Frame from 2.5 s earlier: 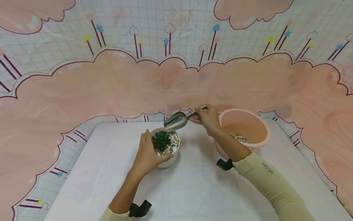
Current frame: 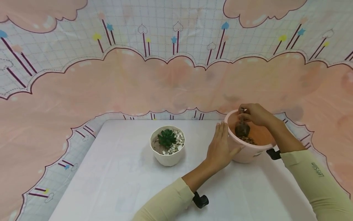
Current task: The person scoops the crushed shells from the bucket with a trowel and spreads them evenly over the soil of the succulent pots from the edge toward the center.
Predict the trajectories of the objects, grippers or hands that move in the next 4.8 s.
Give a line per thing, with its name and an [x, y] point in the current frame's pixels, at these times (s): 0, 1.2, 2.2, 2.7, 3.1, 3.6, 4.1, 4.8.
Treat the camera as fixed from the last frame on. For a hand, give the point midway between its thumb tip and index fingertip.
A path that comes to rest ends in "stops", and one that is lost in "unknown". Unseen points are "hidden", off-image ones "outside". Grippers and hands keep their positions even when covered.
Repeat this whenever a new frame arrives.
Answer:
metal scoop trowel: [242, 126] [250, 131] [252, 132] [254, 134] [254, 136] [251, 138] [249, 137] [243, 137]
right hand: [234, 116] [244, 117] [247, 119] [251, 121] [251, 123] [249, 124] [247, 123] [242, 125]

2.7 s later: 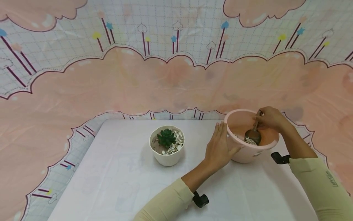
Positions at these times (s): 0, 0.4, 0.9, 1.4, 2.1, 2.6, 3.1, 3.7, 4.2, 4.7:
metal scoop trowel: [253, 134] [253, 135] [250, 137] [249, 136] [242, 136] [242, 136] [242, 134] [243, 130] [244, 128] [246, 125]
right hand: [250, 120] [251, 122] [248, 124] [246, 122] [242, 125] [243, 125] [244, 121] [247, 119] [253, 116] [259, 115]

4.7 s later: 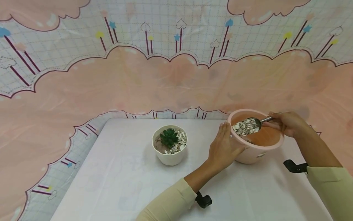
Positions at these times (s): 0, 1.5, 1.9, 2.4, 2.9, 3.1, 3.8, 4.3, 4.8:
metal scoop trowel: [250, 125] [257, 118] [250, 114] [220, 113] [199, 119] [196, 120] [192, 123] stops
left hand: [234, 134] [233, 133] [227, 132] [202, 130] [171, 136] [170, 139] [167, 140] stops
right hand: [264, 114] [274, 115] [264, 110] [235, 107] [213, 111] [210, 110] [205, 112] stops

